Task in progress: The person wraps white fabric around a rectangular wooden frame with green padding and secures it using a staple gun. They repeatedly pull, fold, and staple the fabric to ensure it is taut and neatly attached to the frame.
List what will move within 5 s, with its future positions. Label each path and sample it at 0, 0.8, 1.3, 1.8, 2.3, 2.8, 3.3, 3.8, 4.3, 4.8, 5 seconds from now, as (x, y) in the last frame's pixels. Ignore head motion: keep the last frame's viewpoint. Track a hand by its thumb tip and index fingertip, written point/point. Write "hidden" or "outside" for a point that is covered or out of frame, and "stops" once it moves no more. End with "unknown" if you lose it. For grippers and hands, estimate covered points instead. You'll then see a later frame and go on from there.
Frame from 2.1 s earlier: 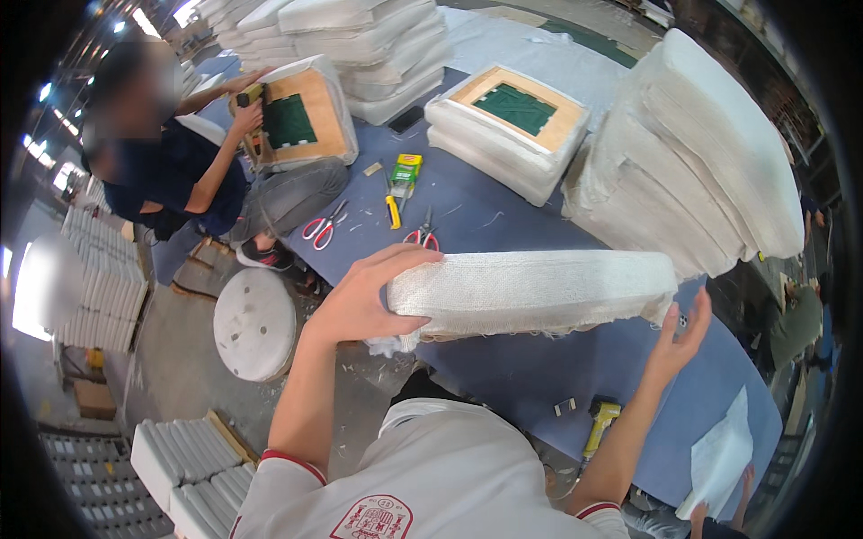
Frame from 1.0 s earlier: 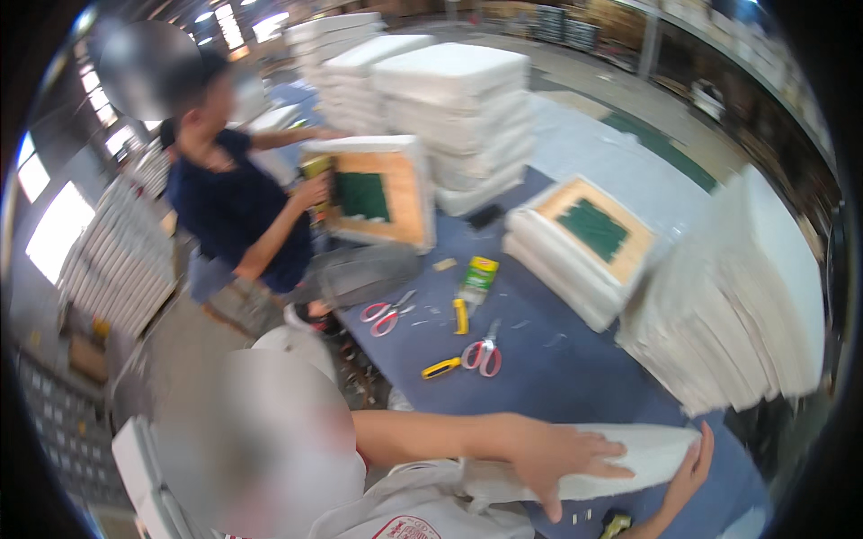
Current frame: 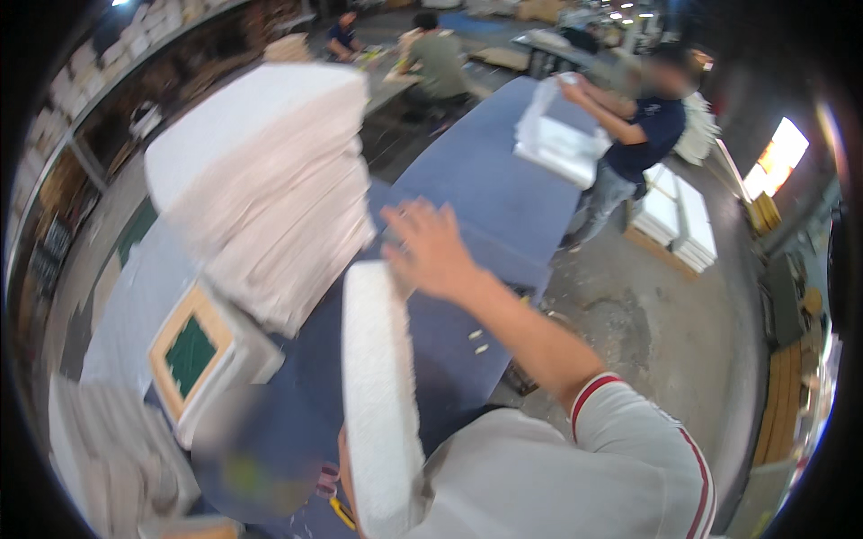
wooden seat frame wrapped in white fabric: (380, 391) (426, 408) (396, 395) (373, 417) (380, 438) (266, 386) (343, 397) (366, 385) (353, 378) (364, 403) (368, 407)
left hand: (372, 378)/(374, 367) (402, 501)/(394, 498) (317, 520)/(287, 512) outside/(307, 537) (434, 520)/(412, 521) (321, 534)/(235, 528) (364, 424)/(303, 394) (361, 293)/(345, 285) (412, 319)/(364, 306) (428, 336)/(386, 314) (423, 331)/(383, 312)
right hand: (391, 251)/(391, 211) (462, 350)/(406, 350) (424, 369)/(379, 362) (391, 364)/(347, 351) (411, 477)/(354, 494) (412, 229)/(382, 220) (402, 337)/(392, 348) (411, 305)/(395, 324) (432, 358)/(394, 330) (492, 353)/(471, 344) (496, 349)/(492, 344)

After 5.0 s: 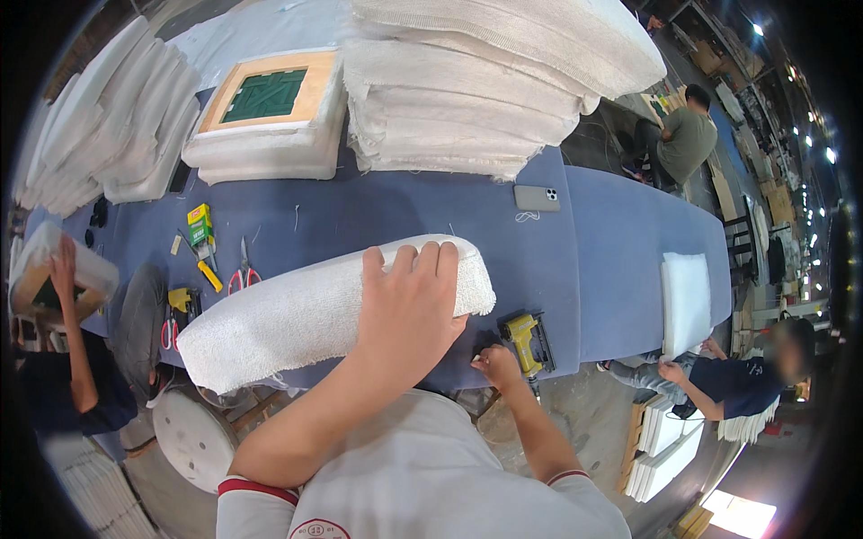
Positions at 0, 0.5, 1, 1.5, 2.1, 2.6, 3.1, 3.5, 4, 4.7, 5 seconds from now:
wooden seat frame wrapped in white fabric: (333, 311) (323, 282) (327, 252) (326, 251) (320, 273) (336, 320) (317, 302) (333, 263) (338, 244) (332, 298) (336, 301)
yellow pneumatic staple gun: (526, 344) (527, 338) (525, 301) (466, 273) (511, 326) (488, 334) stops
small clear card with taped ends: (482, 352) (482, 352) (482, 352) (482, 352) (482, 352) (482, 352) hidden hidden hidden (206, 365) (216, 361)
left hand: (455, 311)/(448, 258) (450, 280)/(468, 216) (430, 209)/(466, 174) (415, 208)/(472, 174) (394, 266)/(413, 183) (307, 296)/(293, 237) (297, 347)/(236, 283) (272, 320)/(234, 273) (267, 280)/(231, 242) (311, 367)/(256, 316) (309, 370)/(258, 320)
right hand: (476, 365)/(479, 358) (516, 361)/(530, 339) (511, 291)/(506, 288) (432, 272)/(441, 265) (496, 329)/(510, 314) (286, 375)/(286, 361) (313, 352)/(311, 355) (354, 342)/(329, 318) (477, 348)/(488, 349) (270, 355)/(293, 361) (282, 355)/(297, 365)

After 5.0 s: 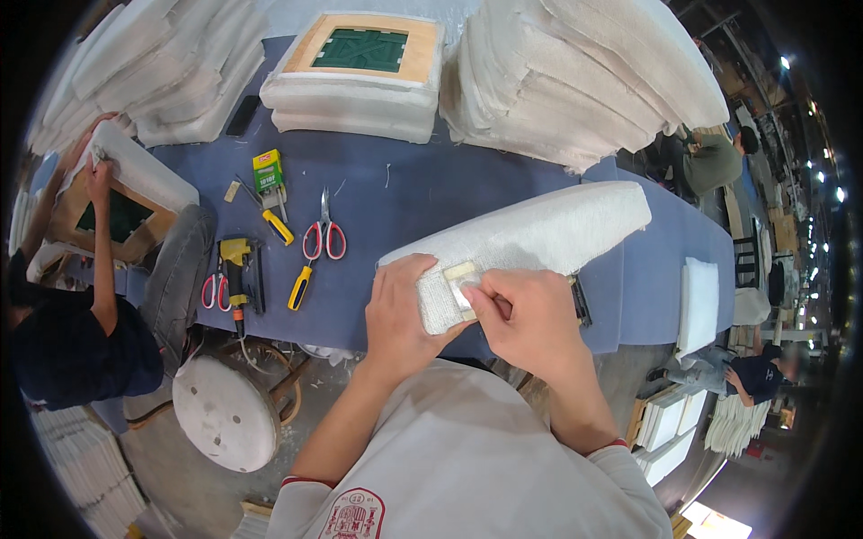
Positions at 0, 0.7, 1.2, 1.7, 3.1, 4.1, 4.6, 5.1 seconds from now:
wooden seat frame wrapped in white fabric: (522, 245) (529, 247) (520, 243) (525, 251) (522, 210) (451, 170) (481, 184) (491, 197)
small clear card with taped ends: (462, 287) hidden hidden (510, 350) (799, 287) (493, 301) (487, 297) (487, 297)
left hand: (462, 318)/(431, 259) (472, 301)/(419, 236) (471, 304)/(426, 241) (474, 318)/(431, 257) (423, 257)/(392, 209) (380, 203)/(336, 168) (405, 218)/(360, 169) (419, 215)/(373, 165)
right hand: (475, 293)/(487, 305) (472, 324)/(458, 301) (463, 337)/(448, 325) (499, 355)/(495, 349) (711, 373)/(719, 362) (506, 300)/(509, 301) (556, 323)/(570, 297) (561, 296)/(567, 286)

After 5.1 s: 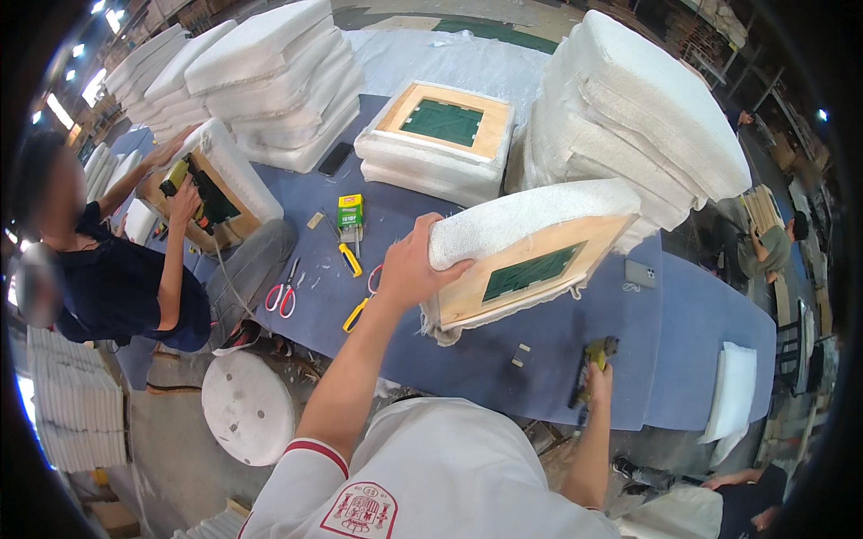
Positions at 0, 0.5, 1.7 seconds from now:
wooden seat frame wrapped in white fabric: (526, 256) (533, 258) (531, 310)
yellow pneumatic staple gun: (595, 368) (530, 350) (691, 343)
left hand: (467, 263)/(438, 218) (456, 283)/(444, 232) (524, 294)/(508, 245)
right hand: (590, 365)/(597, 358) (470, 342)/(478, 328) (571, 330)/(575, 317)

